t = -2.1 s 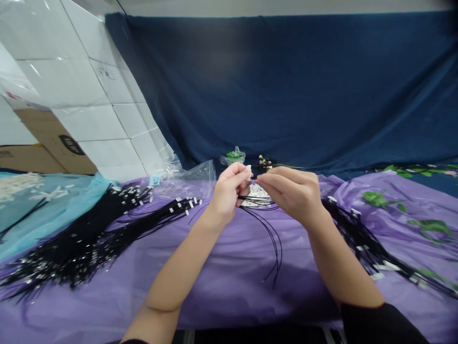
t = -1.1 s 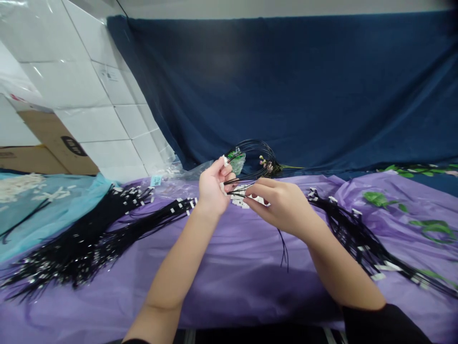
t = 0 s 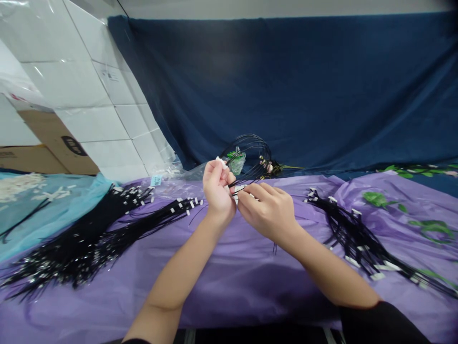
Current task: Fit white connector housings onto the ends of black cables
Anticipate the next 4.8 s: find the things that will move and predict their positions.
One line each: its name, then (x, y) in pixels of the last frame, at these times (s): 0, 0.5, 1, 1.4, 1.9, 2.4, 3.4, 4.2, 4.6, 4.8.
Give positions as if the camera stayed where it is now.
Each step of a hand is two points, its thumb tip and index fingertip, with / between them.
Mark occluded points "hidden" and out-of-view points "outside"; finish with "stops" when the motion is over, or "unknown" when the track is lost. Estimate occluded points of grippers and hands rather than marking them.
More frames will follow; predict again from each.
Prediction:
black cable bundle with white connectors: (261, 171) (264, 172) (267, 172) (266, 171) (251, 166) (230, 157) (263, 178) (265, 185) stops
left hand: (223, 158)/(220, 171) (229, 157)/(226, 171) (234, 158)/(231, 169) (236, 158)/(231, 169) (215, 148)/(212, 161) (196, 146)/(195, 156) (230, 153)/(226, 167) (241, 158)/(238, 169) stops
right hand: (243, 194)/(245, 202) (246, 197)/(246, 200) (249, 193)/(250, 199) (250, 192)/(250, 197) (271, 187)/(269, 189) (290, 180)/(288, 183) (304, 169)/(294, 164) (277, 176)/(274, 180) stops

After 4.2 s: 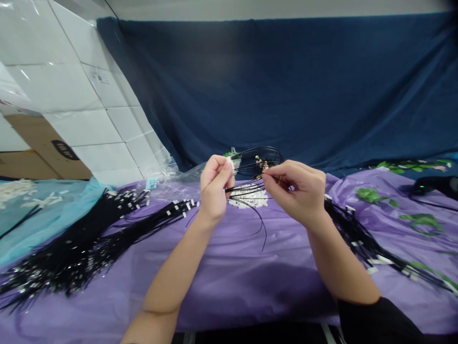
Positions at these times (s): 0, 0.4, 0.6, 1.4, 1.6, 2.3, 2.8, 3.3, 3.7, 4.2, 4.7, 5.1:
black cable bundle with white connectors: (256, 185) (255, 186) (255, 186) (258, 186) (258, 185) (259, 185) (256, 189) (254, 199) (252, 199) (255, 183) (252, 174) (256, 176)
left hand: (231, 160)/(229, 170) (232, 160)/(230, 171) (232, 160)/(230, 171) (235, 163)/(231, 171) (236, 163)/(232, 172) (237, 165)/(234, 172) (242, 163)/(237, 172) (249, 166)/(244, 175) (249, 166)/(242, 176) (225, 156)/(221, 167) (213, 155)/(219, 161) (217, 155)/(223, 162)
right hand: (267, 176)/(265, 180) (269, 176)/(266, 180) (268, 176)/(266, 181) (273, 174)/(270, 180) (273, 175)/(270, 180) (270, 179)/(267, 184) (268, 177)/(264, 174) (258, 178)/(258, 179) (256, 178)/(256, 180) (266, 179)/(272, 172) (235, 205)/(240, 211) (234, 208)/(239, 215)

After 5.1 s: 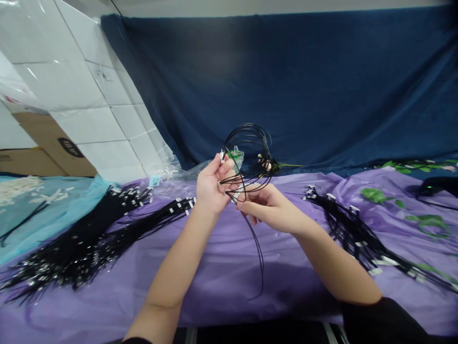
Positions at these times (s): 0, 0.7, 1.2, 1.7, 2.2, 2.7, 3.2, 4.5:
black cable bundle with white connectors: (260, 174) (242, 160) (255, 176) (259, 188) (257, 190) (258, 192) (258, 196) (249, 174)
left hand: (221, 152)/(227, 160) (207, 150)/(208, 158) (220, 151)/(216, 161) (241, 162)/(237, 170) (242, 162)/(234, 172) (245, 164)/(240, 172) (250, 166)/(244, 175) (217, 151)/(214, 160)
right hand: (238, 206)/(242, 213) (278, 176)/(267, 171) (357, 237)/(310, 226) (266, 177)/(261, 181) (266, 178)/(260, 182) (265, 177)/(261, 183) (258, 178)/(255, 181) (329, 157)/(300, 148)

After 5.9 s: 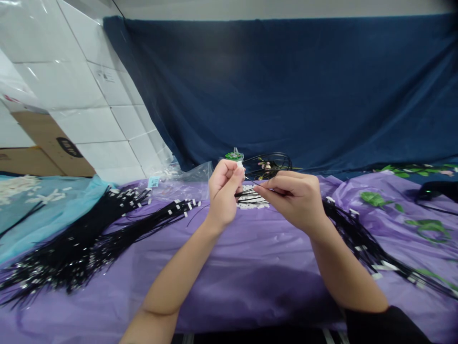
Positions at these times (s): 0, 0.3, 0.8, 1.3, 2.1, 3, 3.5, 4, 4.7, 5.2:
black cable bundle with white connectors: (263, 186) (260, 194) (260, 199) (263, 194) (382, 143) hidden hidden hidden hidden hidden
black cable bundle with white connectors: hidden hidden hidden hidden hidden (143, 193) (219, 202) (240, 220) (236, 196) (256, 184)
left hand: (243, 165)/(241, 174) (247, 168)/(242, 178) (254, 172)/(248, 181) (246, 166)/(242, 174) (253, 194)/(249, 191) (138, 165)/(139, 162) (219, 125)/(211, 130) (270, 152)/(262, 157) (235, 151)/(235, 151) (226, 157)/(233, 158)
right hand: (257, 187)/(267, 197) (262, 185)/(270, 195) (259, 186)/(264, 194) (262, 174)/(274, 151) (366, 128)/(329, 163) (333, 170)/(343, 175) (298, 182)/(291, 175) (272, 174)/(281, 180) (259, 205)/(259, 199) (256, 203)/(257, 198)

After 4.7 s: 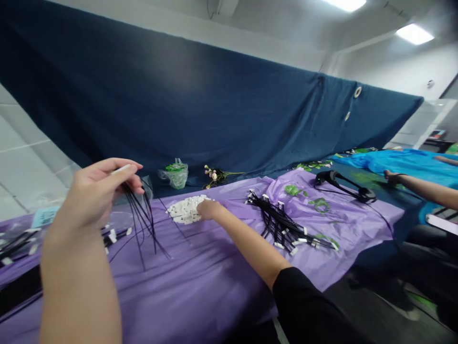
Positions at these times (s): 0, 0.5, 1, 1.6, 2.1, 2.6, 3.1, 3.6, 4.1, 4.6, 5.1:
black cable bundle with white connectors: (143, 217) (168, 199) (157, 226) (185, 243) (182, 251) (174, 254) (168, 253) (154, 247) (154, 248) (165, 257) (164, 259)
small white connector housing: hidden hidden (210, 179) (184, 190) (184, 189) (167, 191) (159, 187) (145, 182) (146, 184) (156, 194) (158, 194)
left hand: (137, 166)/(140, 165) (123, 173)/(130, 174) (94, 190)/(102, 182) (166, 202)/(175, 199) (179, 191)/(182, 206) (172, 183)/(175, 197) (162, 180)/(171, 194) (147, 174)/(157, 188) (146, 176)/(154, 194) (159, 185)/(162, 208) (160, 186)/(164, 206)
right hand: (197, 217)/(199, 211) (195, 216)/(197, 210) (211, 182)/(213, 182) (190, 196)/(190, 190) (197, 194)/(189, 193) (178, 205)/(176, 200) (160, 219)/(167, 221) (187, 204)/(186, 204) (277, 143)/(259, 146) (183, 192)/(183, 195) (185, 192)/(185, 198)

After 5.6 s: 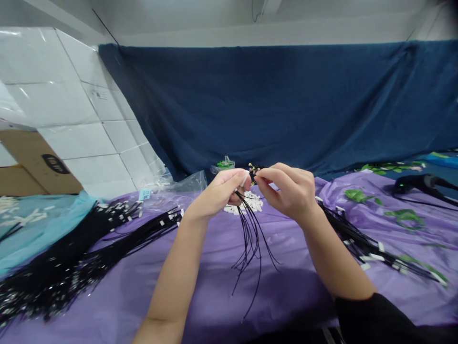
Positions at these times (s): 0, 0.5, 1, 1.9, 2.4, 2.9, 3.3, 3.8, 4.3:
small white connector housing: (245, 178) (249, 176) (234, 165) (236, 168) (234, 166) (237, 170) (242, 171) (244, 173) (247, 172)
left hand: (250, 171)/(245, 190) (252, 169)/(251, 185) (238, 159)/(238, 173) (240, 162)/(239, 175) (238, 164)/(238, 176) (240, 164)/(239, 178) (247, 167)/(245, 180) (248, 167)/(248, 182) (251, 168)/(249, 185)
right hand: (261, 179)/(257, 182) (261, 175)/(258, 179) (245, 194)/(249, 195) (246, 187)/(245, 189) (250, 185)/(246, 187) (348, 124)/(326, 134) (280, 165)/(282, 165) (265, 171)/(264, 176) (264, 172)/(265, 175)

